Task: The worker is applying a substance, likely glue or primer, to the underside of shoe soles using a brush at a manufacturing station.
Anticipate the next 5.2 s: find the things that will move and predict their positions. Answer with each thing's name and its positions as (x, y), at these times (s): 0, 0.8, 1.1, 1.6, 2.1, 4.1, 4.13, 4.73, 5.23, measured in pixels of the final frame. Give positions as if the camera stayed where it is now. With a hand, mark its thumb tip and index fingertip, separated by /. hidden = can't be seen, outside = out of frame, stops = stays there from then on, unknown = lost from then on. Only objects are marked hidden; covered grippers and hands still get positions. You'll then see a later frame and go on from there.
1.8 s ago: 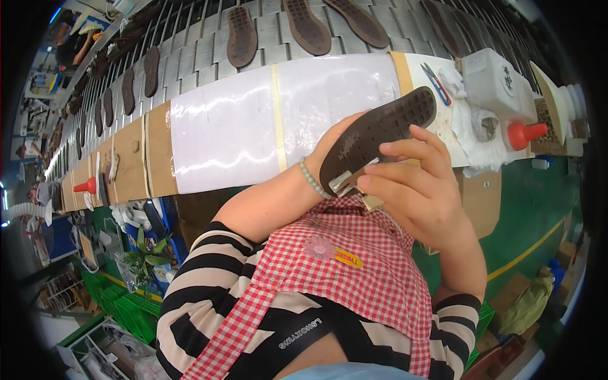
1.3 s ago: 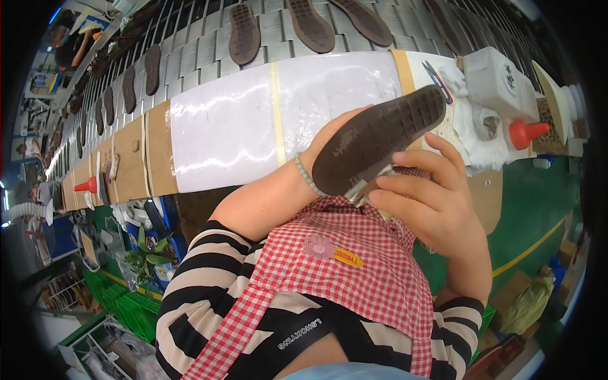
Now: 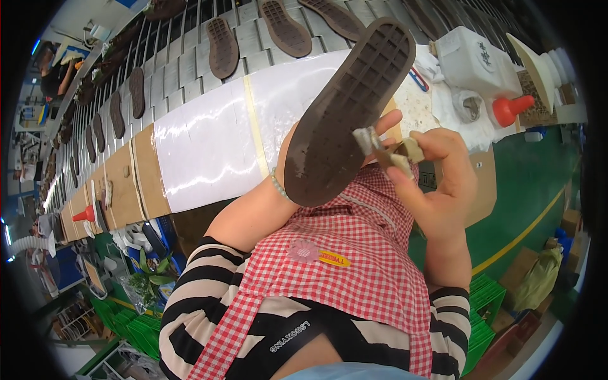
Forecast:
small glue brush with taped handle: (382, 152) (339, 180) (353, 159) (375, 133) (384, 137) (487, 115) (484, 114) (459, 105) (372, 116)
dark brown shoe sole: (348, 114) (360, 132) (365, 141) (370, 151) (365, 149) (232, 43) stops
dark brown shoe sole: (137, 92) (137, 92) (137, 92) (137, 92) (137, 92) (221, 61) (226, 66) (337, 124) (349, 136)
left hand: (327, 105)/(368, 90) (348, 119)/(381, 121) (356, 127)/(384, 126) (373, 136)/(393, 134) (373, 135)/(400, 131) (184, 75)/(218, 43) (192, 77)/(228, 46) (318, 114)/(353, 110) (328, 132)/(363, 144)
right hand: (390, 171)/(412, 139) (366, 192)/(362, 158) (378, 170)/(372, 135) (393, 148)/(396, 113) (408, 143)/(412, 109) (490, 123)/(501, 112) (488, 122)/(498, 110) (466, 126)/(481, 98) (398, 132)/(391, 103)

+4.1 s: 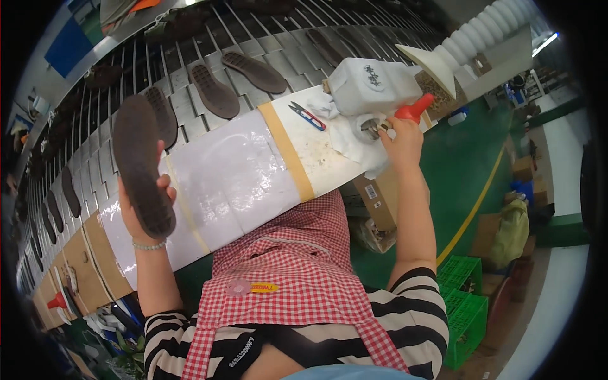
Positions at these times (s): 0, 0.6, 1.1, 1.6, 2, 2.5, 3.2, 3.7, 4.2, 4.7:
small glue brush with taped handle: (377, 127) (331, 140) (255, 178) (240, 222) (241, 240) (259, 225) (262, 233) (278, 200) (300, 172) (368, 124)
dark brown shoe sole: (142, 166) (234, 190) (246, 197) (244, 186) (246, 188) (247, 195) (243, 187) (249, 189) (252, 189) (223, 169)
left hand: (120, 173)/(142, 141) (222, 183)/(248, 172) (232, 196)/(262, 198) (236, 186)/(257, 179) (239, 184)/(260, 180) (237, 185)/(266, 177) (230, 176)/(263, 163) (236, 183)/(270, 173) (237, 187)/(270, 175) (209, 177)/(231, 146)
right hand: (383, 133)/(390, 119) (343, 154)/(349, 126) (281, 183)/(264, 166) (268, 229)/(248, 216) (267, 245)/(249, 240) (288, 230)/(272, 221) (278, 242)/(275, 214) (292, 207)/(300, 180) (310, 184)/(320, 158) (367, 134)/(379, 117)

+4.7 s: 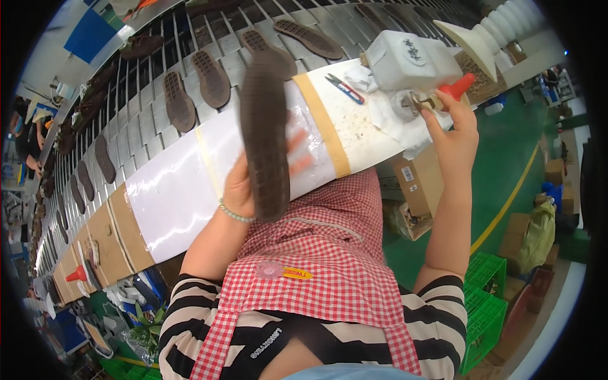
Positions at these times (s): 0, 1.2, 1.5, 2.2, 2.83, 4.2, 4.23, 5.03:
small glue brush with taped handle: (425, 103) (315, 151) (277, 173) (274, 196) (283, 202) (315, 164) (313, 166) (336, 117)
dark brown shoe sole: (266, 136) (278, 144) (289, 143) (293, 149) (300, 157) (276, 138) (277, 138) (277, 146)
left hand: (249, 145)/(275, 113) (276, 145)/(295, 128) (271, 139)/(293, 117) (285, 144)/(301, 127) (299, 162)/(315, 142) (300, 156)/(298, 123) (303, 157)/(299, 124) (237, 140)/(280, 121)
right hand: (423, 113)/(437, 97) (341, 165)/(339, 133) (306, 181)/(290, 163) (304, 200)/(286, 184) (312, 208)/(295, 198) (327, 173)/(338, 146) (327, 176)/(336, 149) (348, 133)/(357, 103)

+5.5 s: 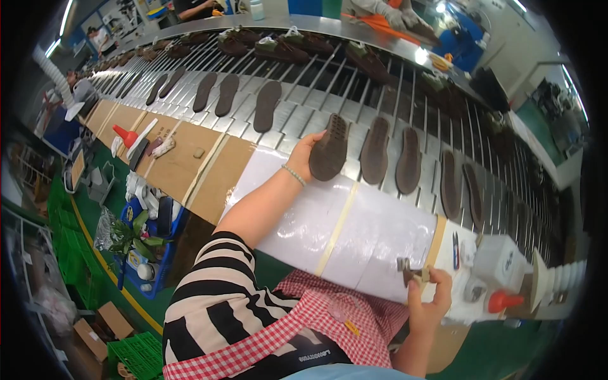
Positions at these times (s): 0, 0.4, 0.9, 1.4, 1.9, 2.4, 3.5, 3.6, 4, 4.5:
small glue brush with taped handle: (410, 271) (406, 256) (472, 289) (475, 288) (473, 294) (427, 275) (355, 304) (353, 305) (376, 307) (372, 304)
dark brown shoe sole: (329, 147) (314, 125) stops
dark brown shoe sole: (267, 105) (269, 99) (289, 103) (377, 205) (384, 246) (393, 278) (398, 269) (397, 272) (398, 275) (397, 267)
left hand: (322, 133)/(337, 131) (281, 108)/(267, 97) (272, 106)/(295, 102) (353, 183)/(383, 186) (368, 225)/(391, 234) (373, 266)/(390, 276) (383, 257)/(397, 260) (384, 258)/(398, 263) (387, 260)/(405, 267) (386, 245)/(410, 252)
right hand: (411, 286)/(429, 271) (406, 271)/(423, 255) (466, 297)/(481, 286) (475, 293)/(487, 288) (475, 306)/(486, 300) (431, 295)/(446, 278) (364, 318)/(368, 304) (363, 320)/(364, 308) (378, 327)/(387, 312) (369, 318)/(392, 305)

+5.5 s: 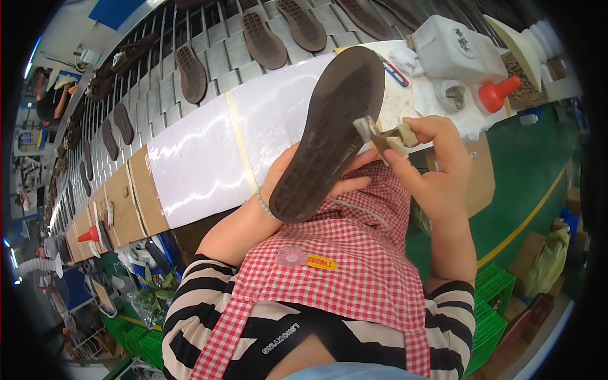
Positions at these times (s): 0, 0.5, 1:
small glue brush with taped handle: (379, 138) (472, 92) (459, 99)
dark brown shoe sole: (330, 134) (293, 97) (269, 142)
left hand: (314, 134)/(350, 127) (275, 103)/(304, 77) (229, 122)/(270, 110)
right hand: (395, 148)/(413, 121) (473, 102)/(487, 85) (466, 104)/(475, 92)

